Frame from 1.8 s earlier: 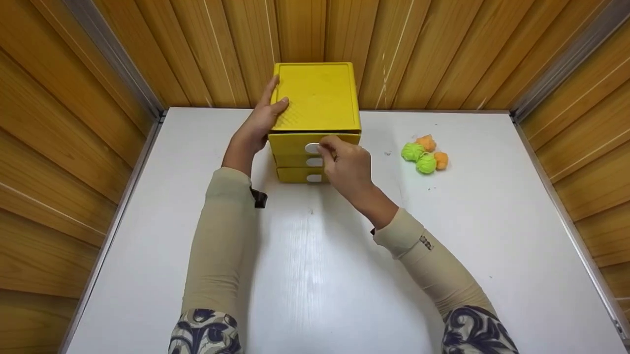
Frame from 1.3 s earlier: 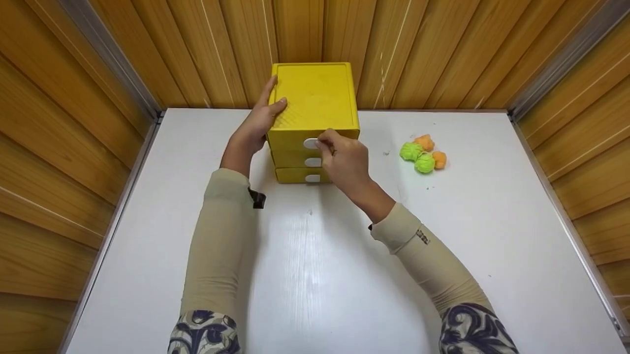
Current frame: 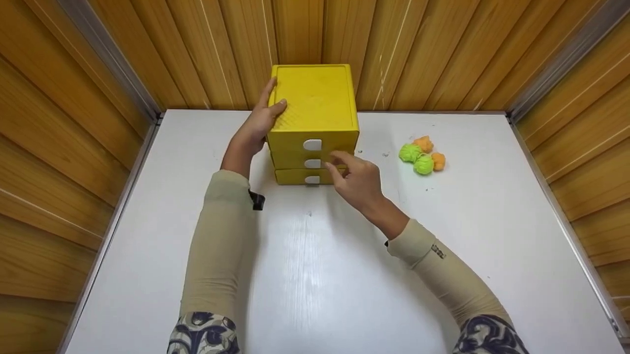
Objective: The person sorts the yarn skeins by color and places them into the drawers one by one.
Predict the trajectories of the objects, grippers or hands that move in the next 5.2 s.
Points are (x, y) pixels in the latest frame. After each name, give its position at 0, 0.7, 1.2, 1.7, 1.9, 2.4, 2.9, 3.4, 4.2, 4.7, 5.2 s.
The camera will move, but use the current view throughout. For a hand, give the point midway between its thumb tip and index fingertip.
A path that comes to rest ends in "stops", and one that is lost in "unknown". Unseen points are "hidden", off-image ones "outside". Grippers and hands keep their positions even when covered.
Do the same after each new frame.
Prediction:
yellow middle drawer with white handle: (312, 162) (312, 162) (312, 162) (312, 162) (312, 162) (312, 162) (312, 166) (313, 172) (313, 181) (314, 187) (315, 188)
right hand: (332, 163) (324, 167) (321, 166) (321, 166) (321, 166) (322, 166) (322, 173) (324, 185) (325, 207) (326, 220) (328, 223)

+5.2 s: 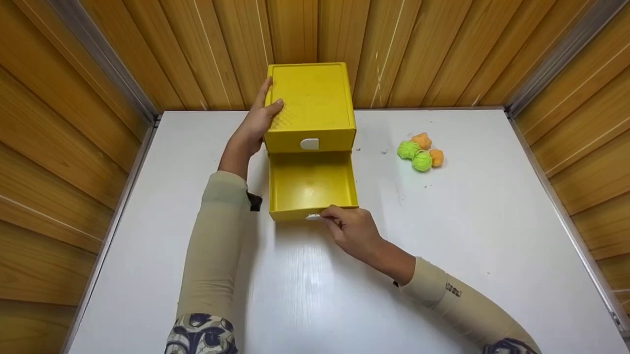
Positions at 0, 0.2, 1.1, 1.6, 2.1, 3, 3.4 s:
right hand: (326, 223) (326, 223) (381, 189) (397, 178) (422, 159) (428, 160) (429, 159)

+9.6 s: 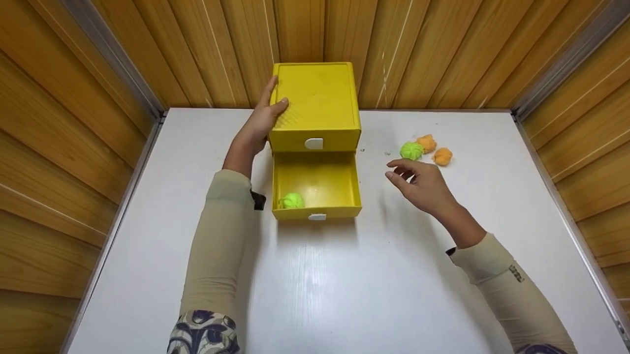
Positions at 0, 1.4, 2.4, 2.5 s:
right hand: (392, 173) (413, 155) stops

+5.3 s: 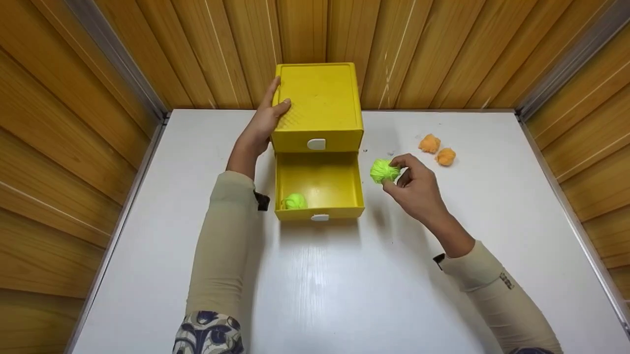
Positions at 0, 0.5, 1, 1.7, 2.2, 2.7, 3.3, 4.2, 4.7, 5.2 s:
green yarn ball: (384, 172) (366, 176) (337, 177) (323, 195) stops
right hand: (394, 178) (377, 181) (350, 183) (331, 197) (332, 194) (333, 192) (340, 203) (343, 229) (332, 225) (327, 223)

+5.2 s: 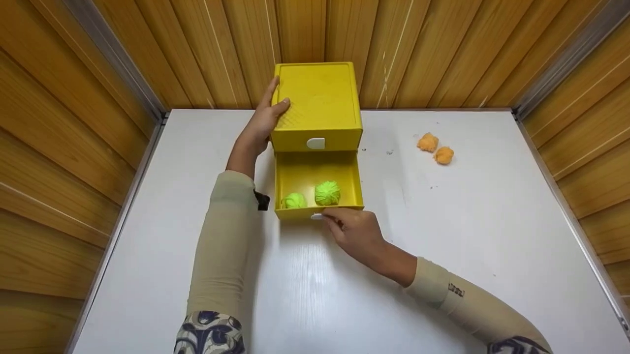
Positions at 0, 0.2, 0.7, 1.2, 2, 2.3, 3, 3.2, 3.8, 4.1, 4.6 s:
yellow middle drawer with white handle: (318, 187) (318, 187) (318, 186) (318, 186) (317, 183) (316, 180) (316, 175) (316, 173) (316, 165) stops
right hand: (327, 221) (327, 221) (327, 221) (326, 219) (325, 213) (324, 206) (324, 195) (325, 190) (325, 171) (324, 165) (325, 165)

